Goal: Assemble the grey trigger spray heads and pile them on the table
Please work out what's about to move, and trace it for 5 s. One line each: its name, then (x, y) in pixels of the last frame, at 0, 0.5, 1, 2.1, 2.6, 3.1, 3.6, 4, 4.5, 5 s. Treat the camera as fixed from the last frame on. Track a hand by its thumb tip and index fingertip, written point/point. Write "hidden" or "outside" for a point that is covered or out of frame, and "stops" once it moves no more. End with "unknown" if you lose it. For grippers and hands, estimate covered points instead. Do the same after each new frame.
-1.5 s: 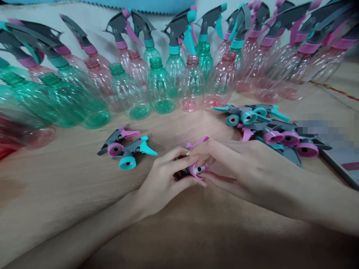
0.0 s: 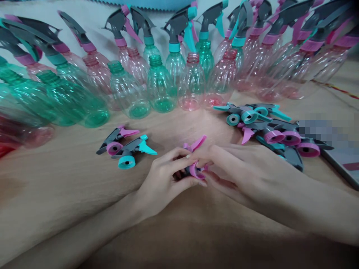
grey spray head with pink collar: (193, 164) (192, 165) (194, 170) (127, 147) stops
grey spray head with teal collar: (248, 114) (248, 114) (248, 114) (248, 114) (292, 108) (218, 174) (177, 178) (176, 176) (172, 174) (178, 178)
left hand: (202, 179)/(205, 174) (201, 178)/(204, 163) (201, 182)/(202, 170) (211, 164)/(217, 159) (227, 162)/(235, 160) (197, 169)/(199, 147) (190, 173)/(187, 156) (188, 174)/(185, 160) (184, 177)/(182, 162) (190, 181)/(186, 164)
right hand: (207, 172)/(203, 173) (202, 172)/(195, 163) (204, 180)/(195, 175) unknown

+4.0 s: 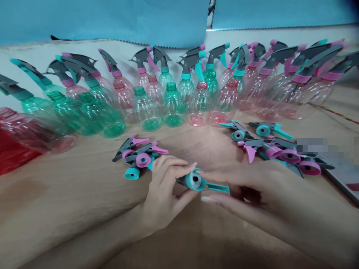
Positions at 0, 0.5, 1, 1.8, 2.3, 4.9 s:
grey spray head with teal collar: (195, 182) (192, 180) (195, 184) (194, 183) (197, 190) (205, 193)
left hand: (199, 184)/(197, 170) (196, 185)/(195, 171) (201, 190)/(199, 174) (201, 190)/(200, 174) (213, 205)/(201, 180) (214, 205)/(208, 177)
right hand: (214, 202)/(207, 207) (204, 201)/(195, 198) (202, 193)/(198, 184) (208, 195)/(202, 195) (213, 191)/(194, 180) (215, 196)/(230, 212)

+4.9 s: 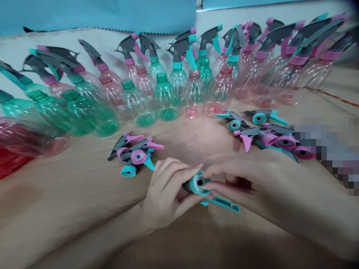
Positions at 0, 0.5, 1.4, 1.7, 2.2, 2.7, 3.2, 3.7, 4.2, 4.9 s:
grey spray head with teal collar: (200, 186) (201, 188) (199, 192) (199, 189) (196, 184) (163, 170) (136, 158) (136, 148) stops
grey spray head with teal collar: (234, 122) (234, 122) (234, 122) (234, 122) (234, 122) (234, 122) (234, 122) (234, 122) (238, 114) (229, 152)
right hand: (211, 188)/(225, 202) (214, 187)/(213, 195) (212, 192)/(204, 195) (210, 189)/(202, 190) (207, 185)/(202, 185) (225, 169)/(224, 172) (254, 134)/(245, 132) (286, 116)/(272, 111) (279, 118)/(269, 119) (246, 144)/(244, 150)

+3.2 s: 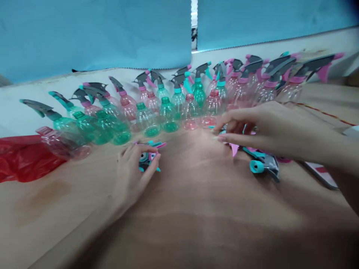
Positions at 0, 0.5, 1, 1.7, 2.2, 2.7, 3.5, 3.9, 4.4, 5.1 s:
grey spray head with teal collar: (145, 158) (140, 154) stops
grey spray head with teal collar: (224, 131) (224, 131) (224, 125) (216, 155) (217, 157) (217, 155) (213, 155) (210, 155) (208, 151) (213, 155)
left hand: (159, 157)/(156, 154) (227, 135)/(220, 132) (227, 131)/(226, 121) (222, 164)/(219, 157) (219, 162)/(221, 160) (214, 160)/(217, 160) (211, 159)/(215, 160) (211, 160)/(213, 161) (210, 157)/(214, 158) (216, 160)/(218, 153)
right hand: (221, 137)/(219, 137) (251, 126)/(247, 123) (250, 128)/(247, 128) (228, 148)/(227, 153) (224, 154)/(226, 154) (223, 159)/(222, 152) (222, 160)/(213, 158) (222, 160)/(210, 158) (221, 158)/(211, 159) (229, 141)/(232, 145)

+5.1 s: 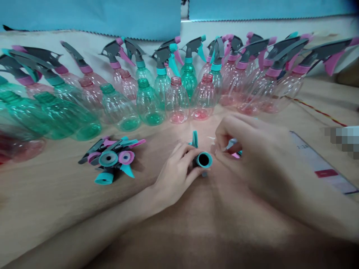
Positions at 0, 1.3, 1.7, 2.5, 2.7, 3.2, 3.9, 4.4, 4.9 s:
grey spray head with pink collar: (126, 154) (126, 154) (126, 154) (126, 154) (126, 154) (126, 154) (126, 154) (124, 167) (129, 162)
grey spray head with teal collar: (109, 156) (109, 156) (109, 156) (109, 156) (109, 156) (109, 156) (109, 156) (99, 166) (87, 178)
grey spray head with teal collar: (201, 158) (202, 159) (203, 160) (200, 159) (200, 158) (147, 164) (104, 140) stops
grey spray head with pink collar: (94, 152) (94, 152) (94, 152) (94, 152) (94, 152) (94, 152) (94, 152) (84, 162) hidden
grey spray head with teal collar: (109, 173) (109, 173) (109, 173) (109, 173) (109, 173) (109, 173) (109, 173) (101, 190) (104, 190)
left hand: (204, 166)/(206, 157) (201, 166)/(203, 164) (203, 167)/(204, 165) (201, 164)/(202, 164) (202, 166)/(202, 166) (143, 182)/(144, 163) (93, 178)/(85, 162) (99, 170)/(110, 153) (95, 172)/(95, 162)
right hand: (222, 147)/(225, 155) (218, 161)/(206, 164) (220, 164)/(209, 173) unknown

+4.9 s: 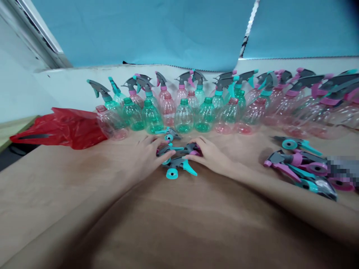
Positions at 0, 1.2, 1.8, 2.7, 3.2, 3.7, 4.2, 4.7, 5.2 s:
grey spray head with teal collar: (292, 145) (279, 141) (276, 133) (250, 164) (232, 163) (234, 166) (237, 168) (235, 169) (232, 168)
small white gasket: hidden hidden hidden (270, 157) (242, 155) (243, 157) (245, 160) (246, 163) (248, 166)
left hand: (173, 151)/(168, 145) (282, 172)/(290, 167) (271, 164)/(279, 165) (264, 165)/(265, 152) (246, 164)/(245, 152) (249, 162)/(249, 148) (245, 162)/(253, 150) (245, 165)/(248, 156) (244, 165)/(243, 156)
right hand: (185, 158)/(187, 146) (282, 142)/(275, 134) (277, 132)/(273, 126) (278, 155)/(273, 150) (248, 153)/(248, 148) (243, 158)/(234, 144) (244, 162)/(239, 147) (252, 162)/(245, 152) (250, 165)/(239, 152)

